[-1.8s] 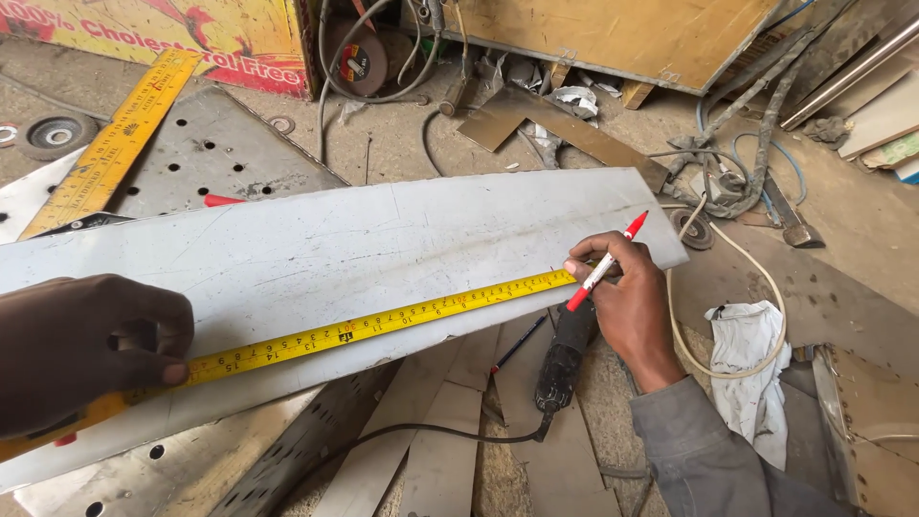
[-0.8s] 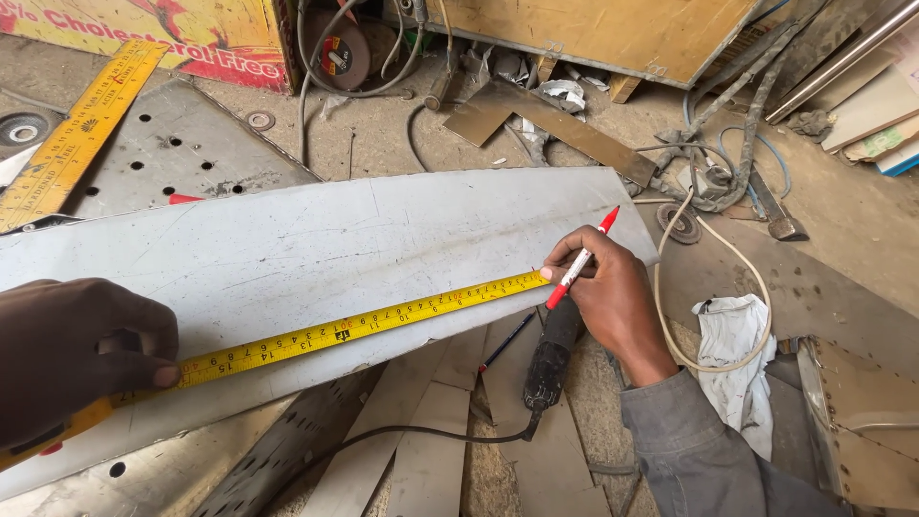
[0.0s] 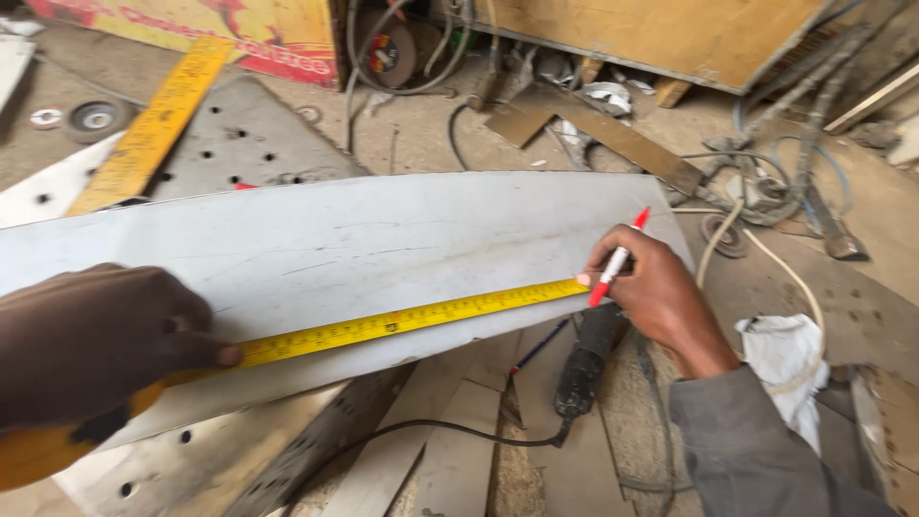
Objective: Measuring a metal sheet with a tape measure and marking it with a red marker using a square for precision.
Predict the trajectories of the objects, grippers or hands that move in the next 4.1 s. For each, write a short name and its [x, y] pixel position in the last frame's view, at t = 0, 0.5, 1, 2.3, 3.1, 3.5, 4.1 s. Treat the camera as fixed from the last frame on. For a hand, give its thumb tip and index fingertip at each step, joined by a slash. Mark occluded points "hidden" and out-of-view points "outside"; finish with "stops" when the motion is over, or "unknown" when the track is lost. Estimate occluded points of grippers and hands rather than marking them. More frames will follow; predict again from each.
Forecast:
yellow tape measure: [316, 339] [325, 339] [335, 337] [310, 340] [290, 350] [284, 352] [302, 352]
red marker pen: [617, 258] [621, 259] [621, 258] [627, 255] [623, 257] [623, 256] [538, 214]
left hand: [244, 352]/[189, 374] [221, 360]/[192, 363] [201, 348]/[181, 379] [223, 350]/[162, 385] [199, 362]/[141, 380] [202, 358]/[139, 395] [202, 370]/[166, 374]
right hand: [580, 280]/[591, 275] [581, 283]/[591, 283] [582, 280]/[595, 275] [592, 279]/[604, 274] [584, 280]/[597, 276] [587, 281]/[595, 276] [527, 232]/[492, 220]

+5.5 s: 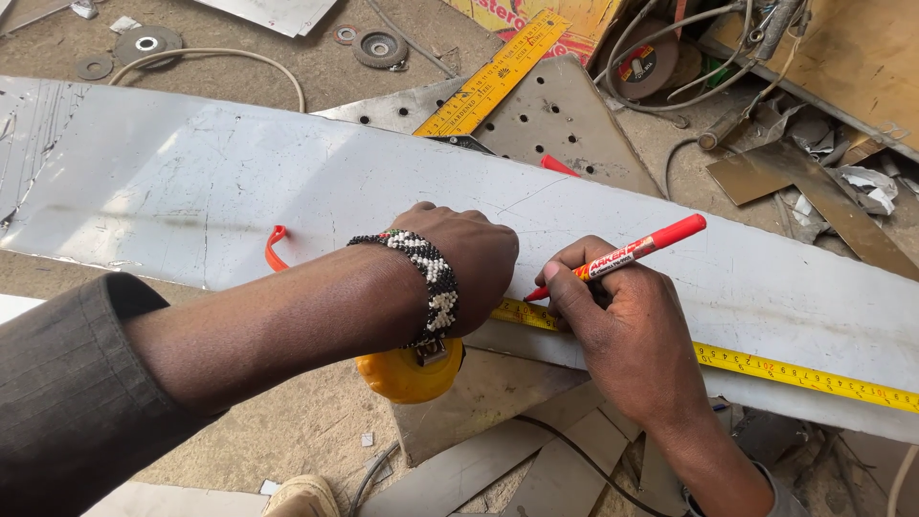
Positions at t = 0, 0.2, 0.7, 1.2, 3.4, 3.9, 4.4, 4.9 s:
yellow tape measure: [524, 313] [525, 314] [566, 319] [550, 285] [320, 210] [312, 213] [302, 211] [215, 200]
red marker pen: [620, 257] [622, 258] [727, 266] [689, 334] hidden hidden [427, 217] [112, 208]
left hand: [467, 294]/[478, 288] [470, 295]/[481, 288] [493, 289]/[476, 287] [417, 267]/[404, 286] outside outside outside outside
right hand: [553, 269]/[550, 298] [554, 269]/[549, 300] [670, 214]/[640, 196] [635, 311]/[652, 270] unknown

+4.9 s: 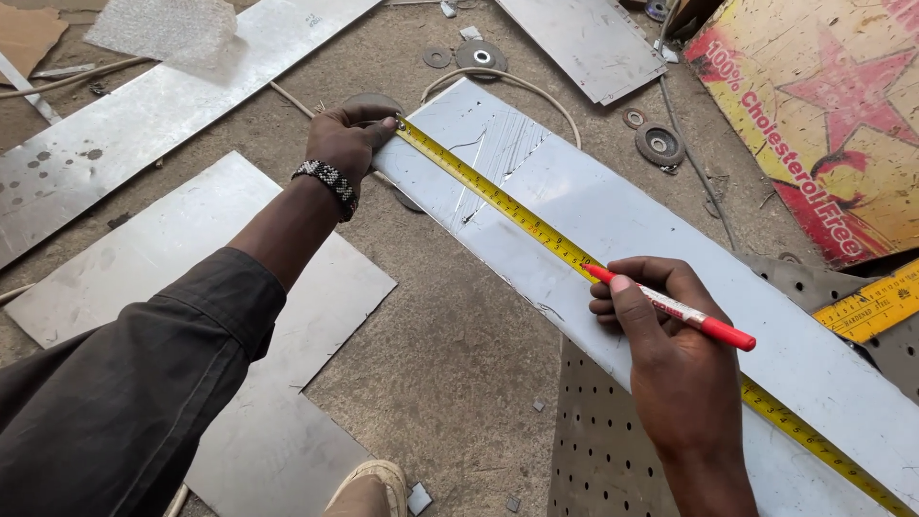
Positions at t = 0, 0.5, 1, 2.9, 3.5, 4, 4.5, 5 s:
yellow tape measure: [567, 251] [568, 249] [567, 248] [731, 366] [723, 360] [709, 368] [732, 391] [722, 382]
red marker pen: [671, 306] [666, 301] [661, 300] hidden hidden outside outside outside
left hand: [397, 124]/[395, 112] [399, 123]/[394, 112] [397, 121]/[394, 111] [601, 260]/[612, 246] [602, 263]/[615, 254] [583, 259]/[585, 256] [582, 251]/[585, 241] [562, 237]/[562, 227]

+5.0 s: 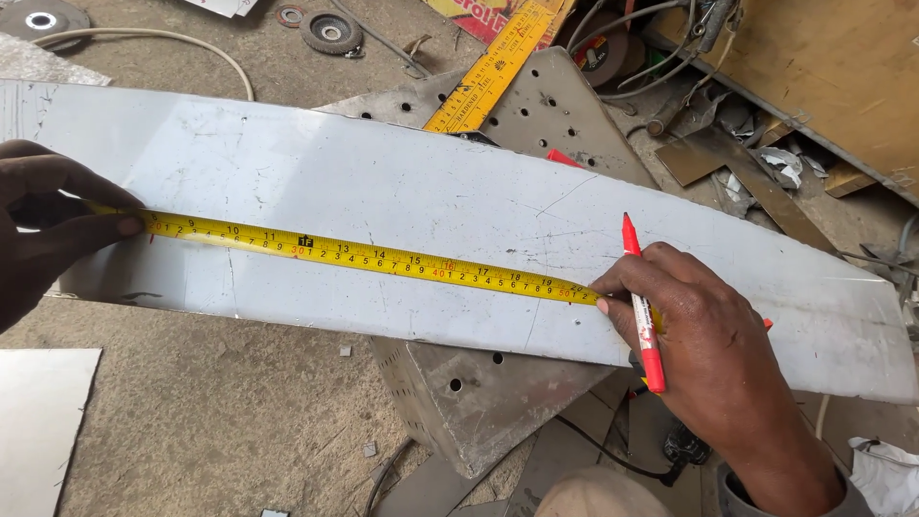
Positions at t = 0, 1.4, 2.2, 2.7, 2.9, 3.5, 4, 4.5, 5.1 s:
yellow tape measure: [388, 260] [620, 107] [592, 120] stops
red marker pen: [642, 306] [666, 107] [735, 209] [344, 201] outside [187, 385] [207, 341] [275, 144] [299, 126]
yellow try square with black handle: [491, 69] [491, 69] [516, 5] outside hidden [97, 248] [103, 239] [81, 225] [82, 224]
long pale metal sheet: [431, 233] [431, 233] [431, 233] [431, 233] [431, 233] [431, 233] [431, 233] [431, 233] [328, 220]
left hand: [137, 216]/[129, 204] [360, 304]/[405, 297] [500, 86]/[468, 20] outside outside [25, 362]/[41, 348] outside outside [10, 262]/[21, 285]
right hand: [603, 306]/[604, 302] [605, 137]/[659, 57] [654, 231]/[693, 134] [221, 321]/[212, 63] outside [109, 360]/[147, 337] [127, 361]/[150, 309] [206, 132]/[216, 116] [257, 136]/[255, 111]

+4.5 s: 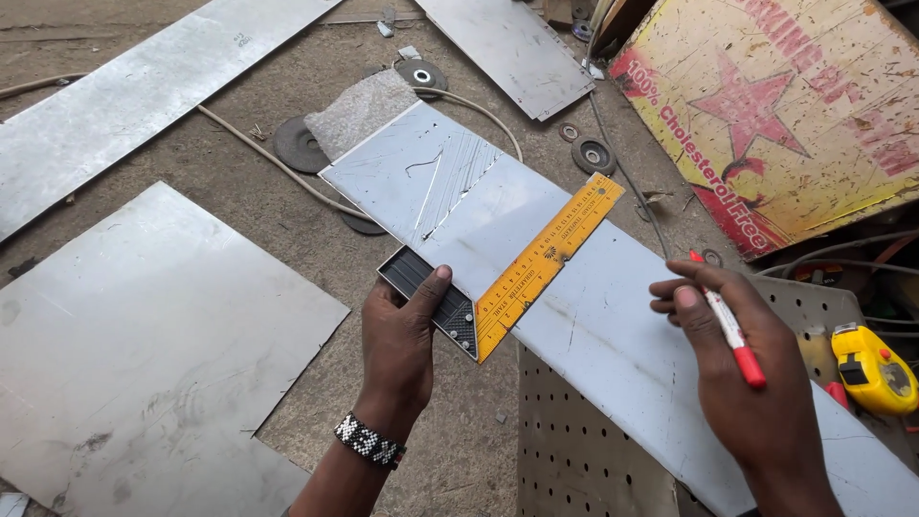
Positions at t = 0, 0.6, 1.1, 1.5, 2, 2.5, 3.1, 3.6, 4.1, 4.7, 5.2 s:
red marker pen: [725, 319] [694, 289] [685, 305] stops
yellow try square with black handle: [528, 281] [558, 295] [548, 299] [538, 296] stops
long pale metal sheet: [632, 330] [627, 337] [613, 339] [605, 342] stops
left hand: [445, 270]/[434, 272] [488, 287]/[480, 300] [471, 291]/[469, 296] [462, 288]/[459, 290] stops
right hand: [685, 290]/[668, 269] [662, 282]/[651, 256] [650, 297]/[644, 262] [646, 301]/[639, 275] stops

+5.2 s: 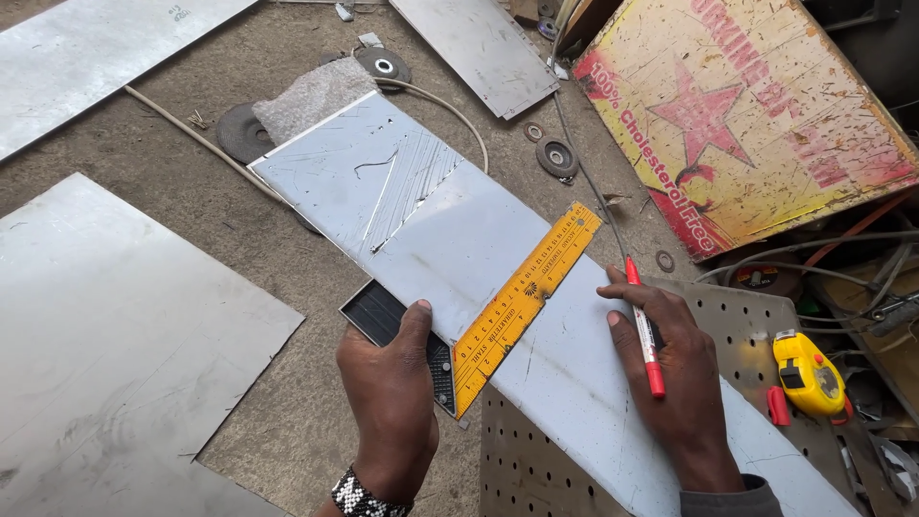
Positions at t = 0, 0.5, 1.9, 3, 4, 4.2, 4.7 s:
red marker pen: [643, 326] [644, 326] [501, 281] [532, 242] [588, 178] [587, 176] outside
yellow try square with black handle: [505, 317] [507, 318] [472, 364] [487, 339] [501, 322] stops
right hand: [613, 317]/[603, 291] [611, 319]/[603, 292] [451, 298]/[473, 337] [489, 261]/[504, 284] [553, 196]/[558, 214] [553, 192]/[559, 205] [868, 330]/[827, 321]

